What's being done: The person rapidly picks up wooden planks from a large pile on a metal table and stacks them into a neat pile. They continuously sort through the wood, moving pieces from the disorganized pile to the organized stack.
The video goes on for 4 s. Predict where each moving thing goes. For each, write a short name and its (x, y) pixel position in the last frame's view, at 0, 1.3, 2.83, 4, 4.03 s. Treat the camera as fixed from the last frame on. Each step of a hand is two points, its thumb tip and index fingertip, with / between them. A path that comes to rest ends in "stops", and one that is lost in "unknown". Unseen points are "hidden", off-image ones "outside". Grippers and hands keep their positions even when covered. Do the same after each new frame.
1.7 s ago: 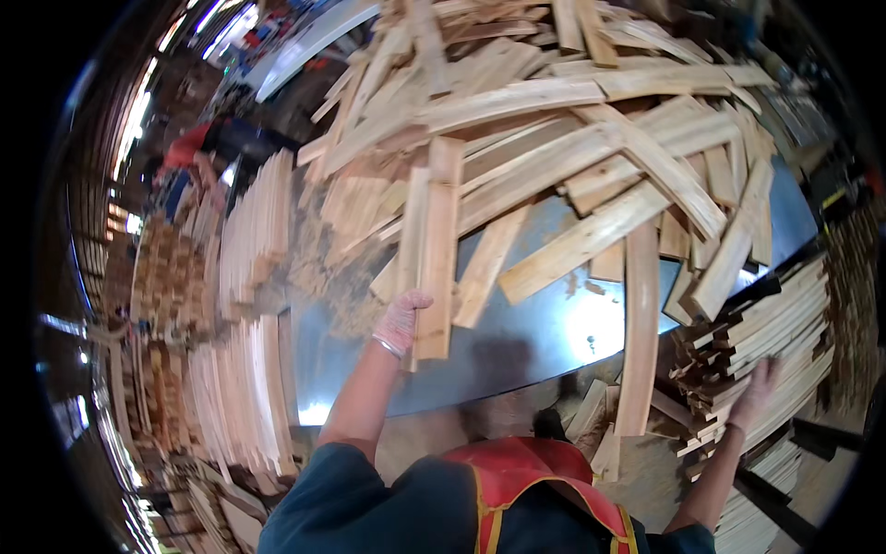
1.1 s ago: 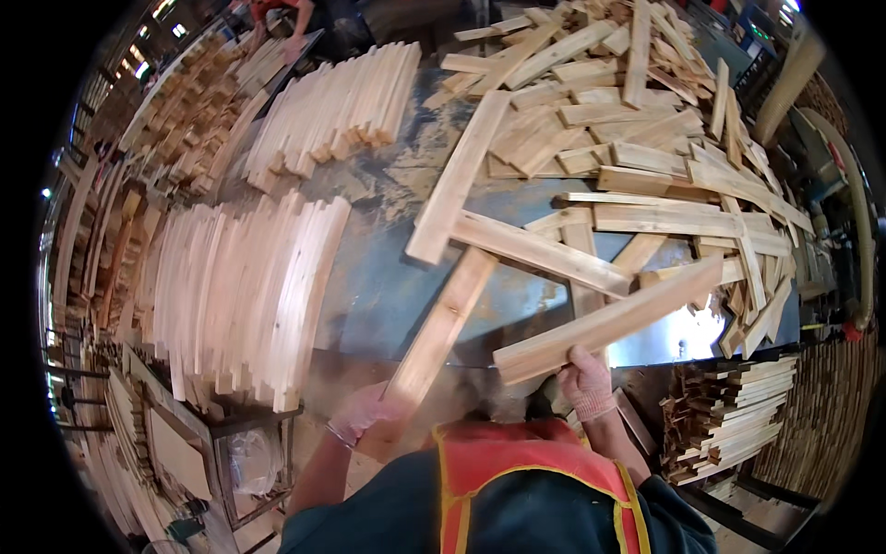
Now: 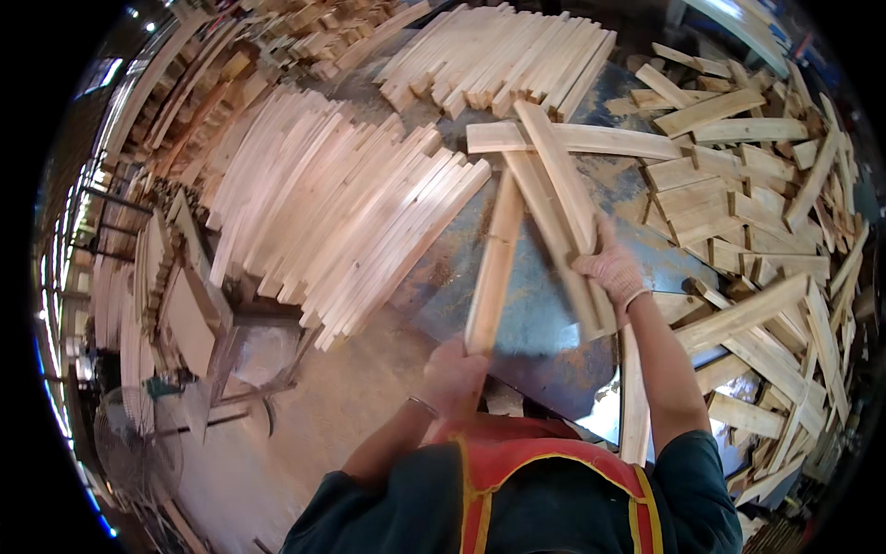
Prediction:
knotty wooden plank: (493, 277) (468, 267) hidden hidden hidden
long pale wooden plank: (566, 194) (534, 306) hidden hidden hidden
yellowish wooden plank: hidden hidden (651, 287) (453, 257) (455, 258)
pinkish wooden plank: hidden hidden (733, 353) (466, 267) (467, 267)
left hand: (481, 359)/(480, 347) (457, 311)/(449, 259) (462, 318)/(462, 271) (418, 345)/(407, 307) (416, 344)/(406, 305)
right hand: (572, 265)/(594, 215) (553, 272)/(551, 274) (701, 314)/(727, 318) (438, 338)/(443, 307) (455, 336)/(461, 306)

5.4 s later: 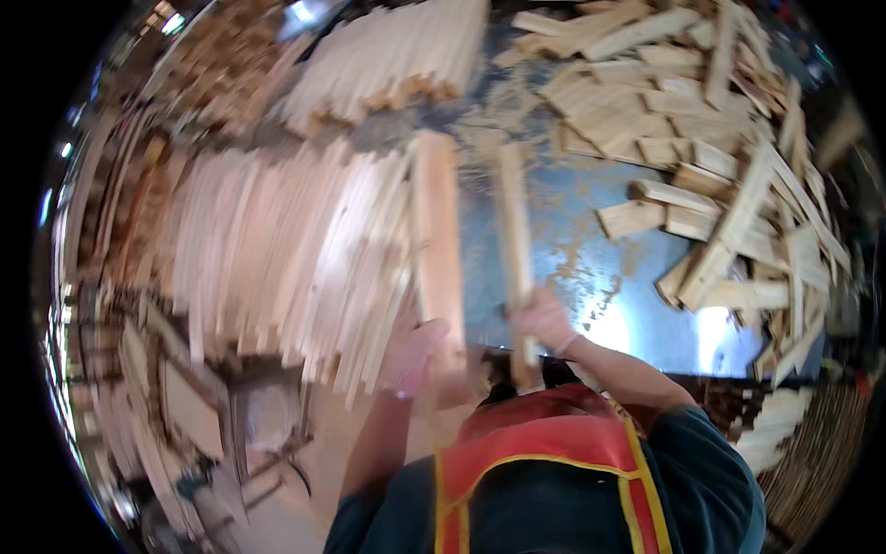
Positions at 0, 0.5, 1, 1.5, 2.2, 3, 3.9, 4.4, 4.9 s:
orange-tinted wooden plank: (439, 263) (447, 224) (421, 272) (421, 272) hidden hidden hidden hidden hidden
pale wooden plank: (516, 260) (448, 237) hidden hidden hidden hidden hidden hidden hidden
light wooden plank: hidden (769, 151) (766, 145) (713, 190) (525, 260) hidden hidden hidden hidden
wide knotty wooden plank: hidden (705, 195) (705, 195) (705, 195) (539, 255) hidden hidden hidden hidden
tan wooden plank: hidden hidden hidden hidden hidden (687, 262) (460, 259) (436, 275) hidden
yellowish wooden plank: (748, 288) (748, 288) (748, 288) (748, 288) (748, 288) (757, 285) (475, 257) (453, 283) hidden
knotty wooden plank: hidden hidden hidden hidden (734, 240) (734, 240) (734, 240) (695, 204) (660, 274)
left hand: (437, 324)/(441, 314) (435, 300)/(433, 274) (595, 312)/(589, 284) (604, 321)/(592, 297) (499, 336)/(487, 320) (589, 318)/(581, 261) (460, 342)/(439, 304) (519, 330)/(507, 282) (590, 331)/(589, 279)
right hand: (507, 312)/(518, 297) (474, 349)/(452, 332) (743, 121)/(757, 115) (707, 213)/(718, 206) (510, 359)/(520, 309) (698, 280)/(700, 278) (458, 305)/(472, 296) (646, 222)/(630, 187) (717, 214)/(723, 187)

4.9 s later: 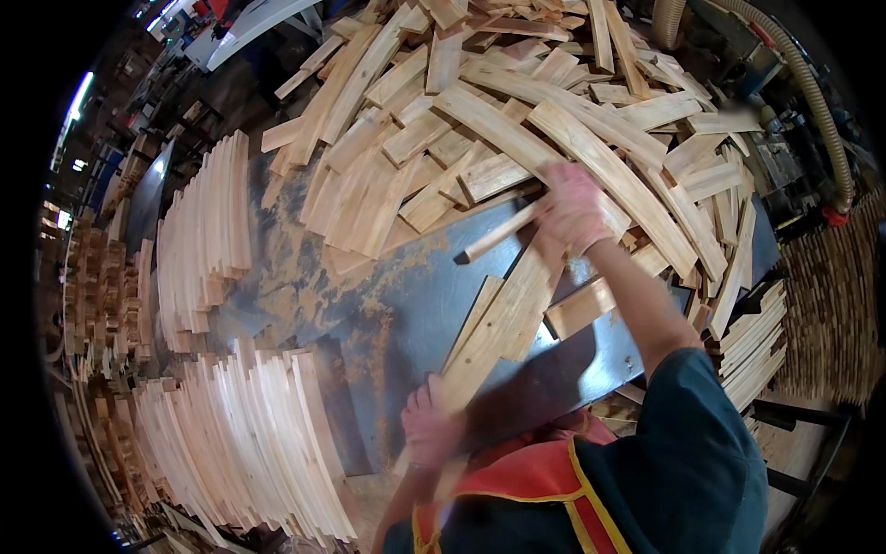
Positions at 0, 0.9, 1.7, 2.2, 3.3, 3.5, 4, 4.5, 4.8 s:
knotty wooden plank: (491, 339) (333, 432) (331, 442) hidden hidden hidden hidden hidden hidden
light wooden plank: (526, 219) (350, 416) (342, 439) hidden hidden hidden hidden hidden hidden
long pale wooden plank: hidden hidden (440, 205) (402, 313) (353, 430) (353, 430) hidden hidden hidden
pale wooden plank: hidden hidden (479, 260) (482, 322) (362, 426) (362, 426) hidden hidden hidden
yellowish wooden plank: hidden hidden (439, 330) (439, 330) (413, 367) (438, 366) (396, 383) (356, 389) (356, 387)
wide tan wooden plank: hidden hidden (543, 340) (543, 340) (543, 340) (489, 349) (430, 371) (366, 385) (364, 383)
left hand: (460, 415)/(429, 375) (411, 492)/(368, 474) (443, 316)/(394, 283) (415, 433)/(421, 410) (442, 459)/(407, 439) (475, 421)/(468, 408) (419, 413)/(412, 412) (396, 453)/(350, 443) (391, 455)/(353, 447)
right hand: (540, 220)/(534, 183) (369, 460)/(377, 418) (531, 299)/(534, 249) (500, 373)/(485, 340) (435, 411)/(434, 381) (526, 382)/(530, 345) (451, 403)/(448, 375) (395, 441)/(385, 420) (354, 270)/(359, 244)

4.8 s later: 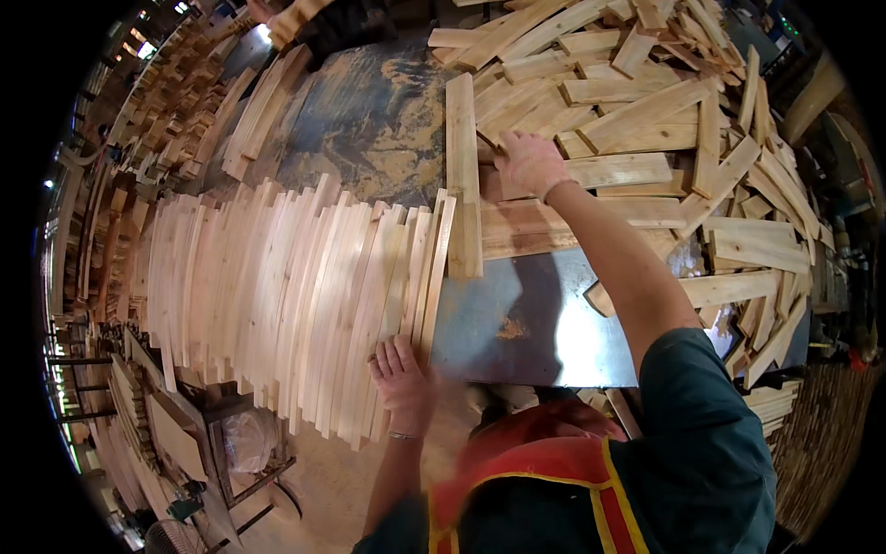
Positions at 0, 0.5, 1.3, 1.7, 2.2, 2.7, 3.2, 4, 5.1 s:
light wooden plank: (462, 173) (507, 211) (447, 297) (435, 314) hidden hidden hidden hidden hidden
pale wooden plank: hidden hidden (614, 266) (601, 241) (508, 266) (441, 335) hidden hidden hidden
tan wooden plank: hidden hidden (644, 287) (621, 269) (525, 270) (456, 333) hidden hidden hidden
brownish wooden plank: hidden hidden (587, 363) (587, 363) (587, 363) (523, 322) (498, 313) hidden hidden
bundle of wooden planks: hidden hidden hidden hidden hidden (415, 335) (447, 337) (459, 214) (291, 311)
left hand: (423, 364)/(395, 335) (420, 366)/(389, 342) (443, 384)/(424, 348) (554, 321)/(536, 289) (526, 368)/(492, 347) (424, 420)/(386, 402) (404, 434)/(420, 423) (457, 248)/(382, 206) (286, 310)/(281, 304)
right hand: (494, 165)/(507, 146) (503, 238)/(506, 187) (606, 268)/(627, 247) (620, 257)/(643, 244) (534, 326)/(536, 295) (523, 302)/(539, 269) (500, 296)/(507, 294) (539, 207)/(537, 197) (324, 307)/(351, 307)

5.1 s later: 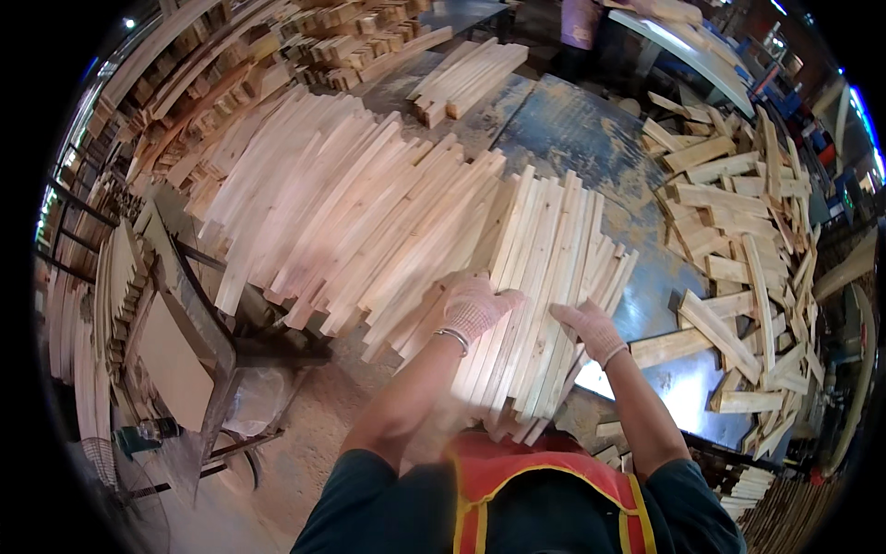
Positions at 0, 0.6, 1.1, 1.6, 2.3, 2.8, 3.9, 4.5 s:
bundle of wooden planks: (540, 298) (533, 319) hidden hidden hidden hidden hidden hidden
bundle of pale planks: (360, 222) (399, 233) (362, 221) stops
wide batch of wooden planks: hidden (498, 296) (504, 300) (552, 295) (593, 170) (530, 90) stops
tan wooden plank: hidden hidden hidden hidden hidden hidden (613, 282) (478, 214)
left hand: (520, 293)/(483, 281) (367, 228)/(352, 201) (354, 374)/(355, 371) (448, 404)/(441, 398) (552, 184)/(522, 168) (470, 100)/(460, 99) (537, 323)/(538, 289) (461, 297)/(466, 261)
right hand: (552, 307)/(561, 316) (403, 260)/(419, 275) (586, 357)/(602, 342) (629, 331)/(621, 330) (647, 205)/(651, 210) (566, 126)/(569, 130) (698, 358)/(706, 322) (656, 379)/(660, 344)

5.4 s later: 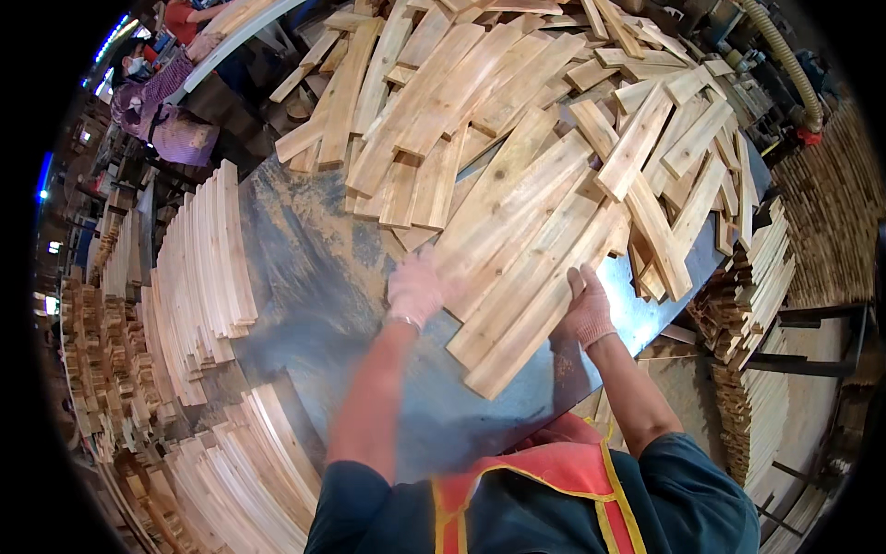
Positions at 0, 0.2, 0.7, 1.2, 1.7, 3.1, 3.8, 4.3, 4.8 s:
bunch of knotty planks: (509, 208) (501, 242) (390, 349) (309, 448) (309, 462) (309, 462) hidden hidden hidden
pair of wooden planks: (547, 291) (548, 310) (449, 364) (459, 378) (462, 355) (327, 458) (327, 461) hidden hidden
long yellowish wooden plank: hidden hidden hidden (445, 294) (445, 294) (445, 294) (388, 349) (330, 435) (324, 450)
long pale wooden plank: hidden hidden (566, 192) (566, 192) (566, 192) (566, 192) (535, 235) (346, 434) (339, 447)
light wooden plank: hidden hidden hidden hidden hidden hidden (512, 153) (512, 153) (407, 307)
left hand: (452, 269)/(413, 237) (462, 335)/(444, 316) (395, 459)/(378, 455) (376, 505)/(337, 498) (457, 444)/(424, 412) (371, 482)/(335, 474) (413, 439)/(406, 424) (400, 489)/(365, 484) (422, 458)/(377, 441)
right hand: (582, 269)/(577, 267) (561, 299)/(552, 291) (441, 390)/(446, 373) (334, 465)/(336, 455) (571, 206)/(571, 214) (410, 352)/(419, 361) (524, 247)/(522, 236) (389, 484)/(394, 466) (441, 323)/(417, 283)

